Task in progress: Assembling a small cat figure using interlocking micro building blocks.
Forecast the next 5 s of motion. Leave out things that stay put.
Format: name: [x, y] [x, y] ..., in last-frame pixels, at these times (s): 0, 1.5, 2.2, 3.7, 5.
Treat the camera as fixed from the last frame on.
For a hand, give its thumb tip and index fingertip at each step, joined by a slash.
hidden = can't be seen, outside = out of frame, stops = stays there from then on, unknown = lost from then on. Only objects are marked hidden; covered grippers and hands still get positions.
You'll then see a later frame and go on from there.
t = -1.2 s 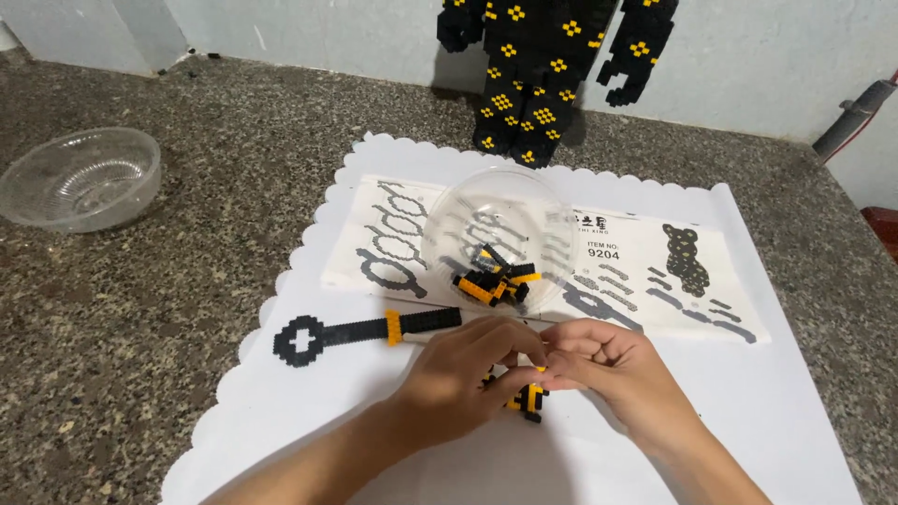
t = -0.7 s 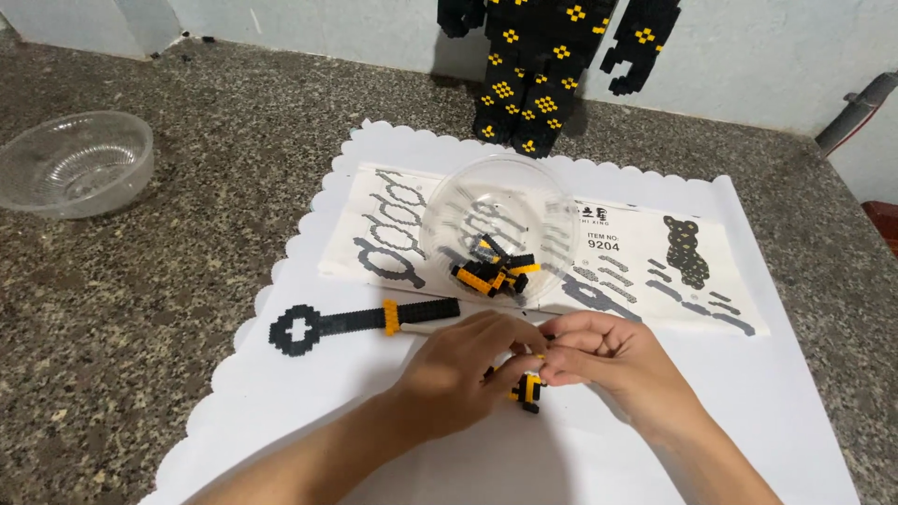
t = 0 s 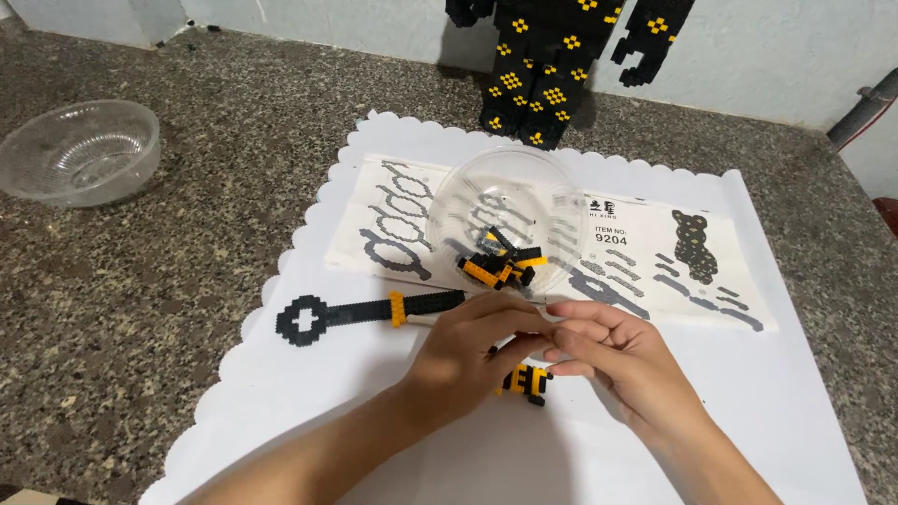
left hand: [546, 336]/[553, 331] [549, 331]/[550, 320] [538, 331]/[546, 317] [564, 377]/[562, 401] [502, 306]/[512, 306]
right hand: [563, 339]/[549, 309] [563, 337]/[538, 335] [563, 340]/[546, 319] [566, 384]/[544, 325] [530, 362]/[508, 354]

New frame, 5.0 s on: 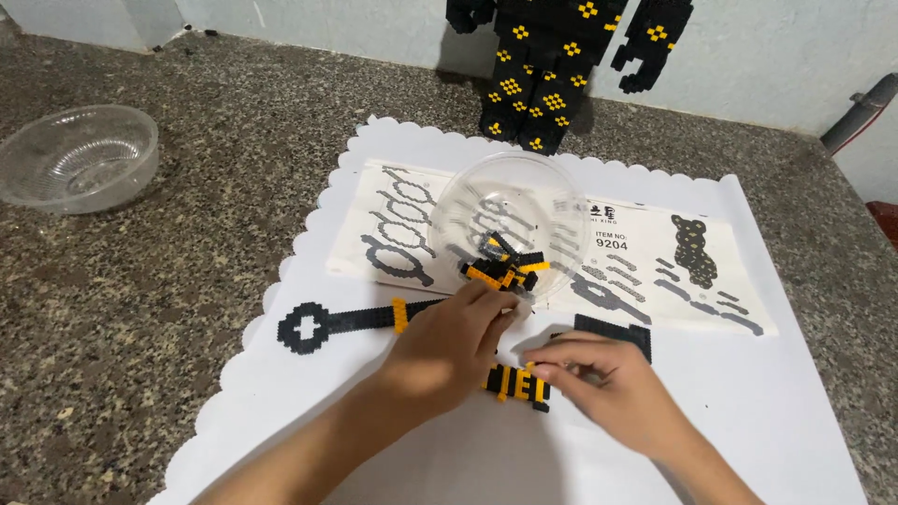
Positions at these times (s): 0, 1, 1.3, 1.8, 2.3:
tiny yellow brick: [529, 366] [541, 349] [568, 324] [551, 334] [552, 348]
left hand: [507, 313]/[516, 313] [516, 329]/[517, 325] [511, 336]/[518, 334] [509, 328]/[522, 325] [539, 339]/[547, 330]
right hand: [534, 369]/[512, 361] [545, 360]/[538, 351] [574, 331]/[565, 320] [562, 350]/[559, 329] [563, 360]/[557, 316]

